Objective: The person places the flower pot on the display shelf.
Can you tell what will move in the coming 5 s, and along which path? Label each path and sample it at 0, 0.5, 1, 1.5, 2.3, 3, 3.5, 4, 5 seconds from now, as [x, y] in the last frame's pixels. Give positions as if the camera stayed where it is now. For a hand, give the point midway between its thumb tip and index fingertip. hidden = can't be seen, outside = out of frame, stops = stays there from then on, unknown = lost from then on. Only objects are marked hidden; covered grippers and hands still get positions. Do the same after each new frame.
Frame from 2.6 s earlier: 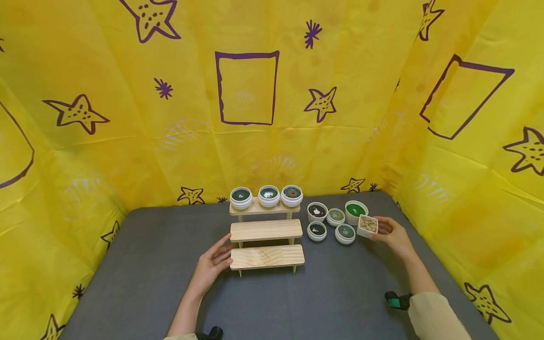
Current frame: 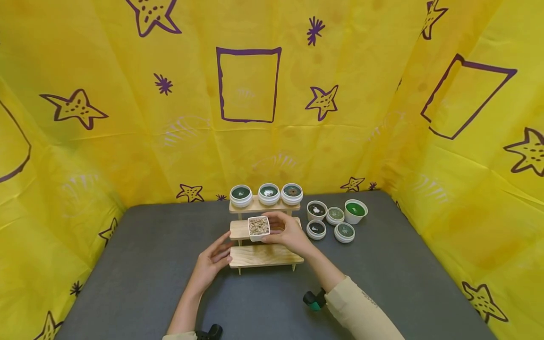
square white pot with pebbles: [258, 228] [248, 225] [244, 224] stops
right hand: [258, 229] [247, 225] [244, 224] [242, 224] [242, 224] [254, 224] [272, 225] [295, 226] [343, 222]

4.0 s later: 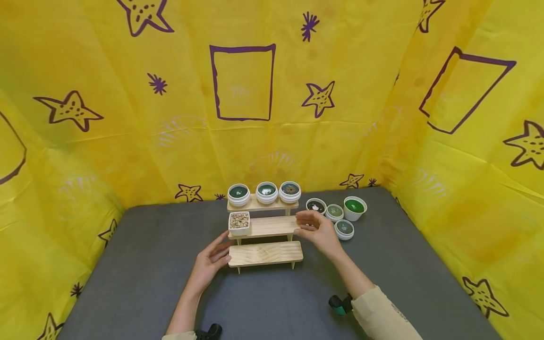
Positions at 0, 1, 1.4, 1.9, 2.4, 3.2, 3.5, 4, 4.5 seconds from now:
right hand: [293, 224] [341, 220] [346, 224] [346, 227] [344, 230] [344, 231] [343, 231] [345, 229] [345, 226]

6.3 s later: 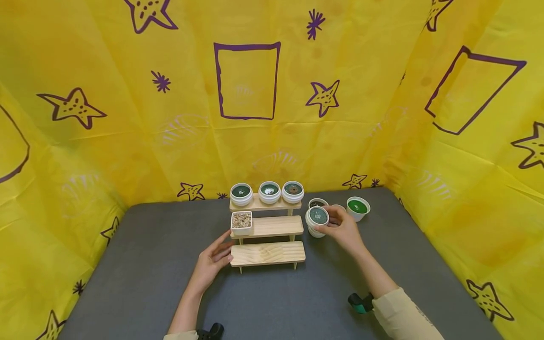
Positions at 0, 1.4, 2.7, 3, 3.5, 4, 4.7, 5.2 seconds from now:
round white pot with teal filling: [318, 216] [288, 222] [268, 221] stops
right hand: [317, 219] [285, 224] [266, 223] [265, 221] [264, 221] [265, 221] [272, 221] [294, 222]

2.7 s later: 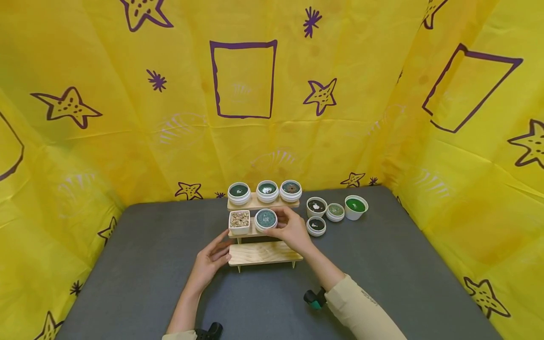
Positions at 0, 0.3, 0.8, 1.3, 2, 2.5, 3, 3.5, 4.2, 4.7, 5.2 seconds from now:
right hand: [264, 222] [263, 221] [262, 220] [262, 221] [270, 221] [292, 221] [309, 222] [319, 223] [319, 225] [315, 226] [314, 226]

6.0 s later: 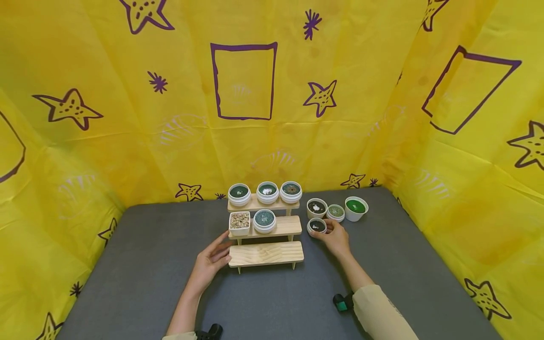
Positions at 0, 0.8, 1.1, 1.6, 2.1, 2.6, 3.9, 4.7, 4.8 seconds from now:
round white pot with black filling: [317, 227] [320, 221] [318, 220] [313, 216] [303, 219] [295, 221] stops
right hand: [315, 228] [319, 222] [317, 219] [312, 217] [301, 221] [293, 221] [289, 221] [298, 221] [303, 220]

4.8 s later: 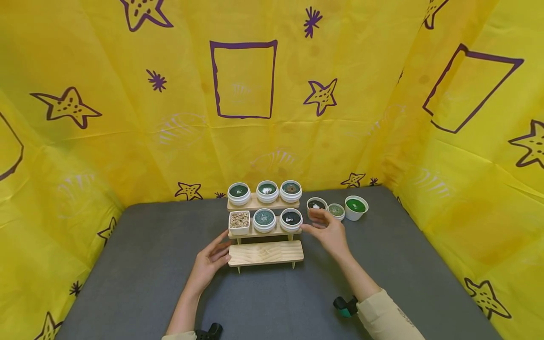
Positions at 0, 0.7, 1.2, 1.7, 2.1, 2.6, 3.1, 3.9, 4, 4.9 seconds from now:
white pot with bright green filling: [355, 208] [355, 208] [355, 208] [356, 207] [356, 207] [356, 207] [357, 207] [365, 199] [365, 197] [342, 181]
right hand: [303, 220] [336, 210] [358, 208] [362, 209] [363, 208] [359, 208] [359, 207] [368, 199] [368, 197] [345, 180]

